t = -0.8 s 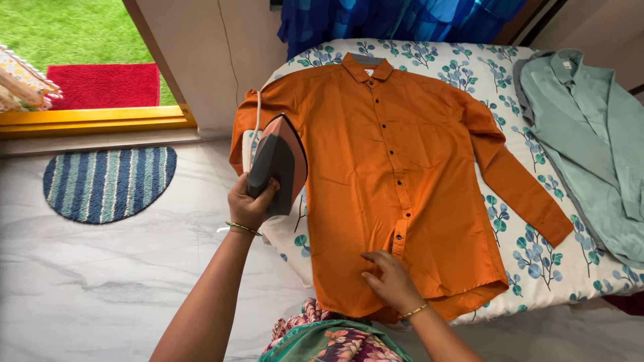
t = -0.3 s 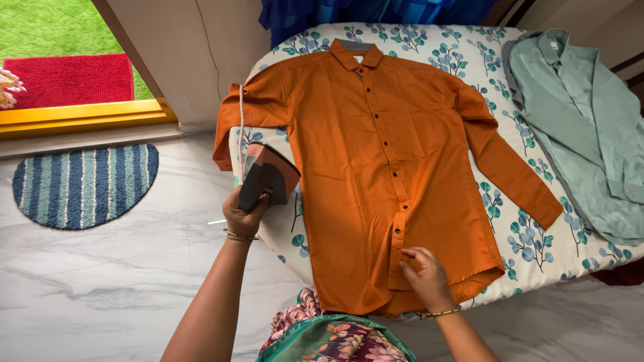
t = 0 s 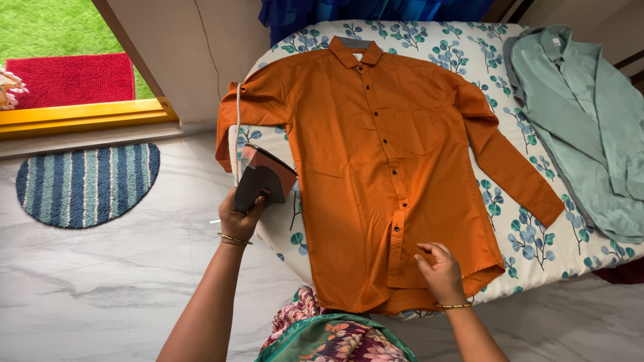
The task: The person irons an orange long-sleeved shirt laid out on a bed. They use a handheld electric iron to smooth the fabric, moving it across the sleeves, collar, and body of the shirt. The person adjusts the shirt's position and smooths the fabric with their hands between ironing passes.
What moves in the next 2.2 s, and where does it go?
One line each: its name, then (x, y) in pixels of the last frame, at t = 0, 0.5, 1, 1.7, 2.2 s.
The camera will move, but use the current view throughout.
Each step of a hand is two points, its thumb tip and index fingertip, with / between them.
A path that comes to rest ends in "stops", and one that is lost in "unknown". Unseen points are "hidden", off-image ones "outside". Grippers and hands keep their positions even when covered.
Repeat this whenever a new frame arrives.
orange long-sleeved shirt: (387, 171) (390, 174) (402, 175) (443, 194) (442, 196)
left hand: (262, 198)/(253, 192) (283, 246)/(244, 230) (377, 250)/(363, 226) (528, 212)/(493, 186) (512, 226)/(493, 202)
right hand: (418, 256)/(420, 246) (477, 251)/(494, 245) (488, 251)/(494, 250) (570, 314)/(562, 315) (526, 244)/(516, 234)

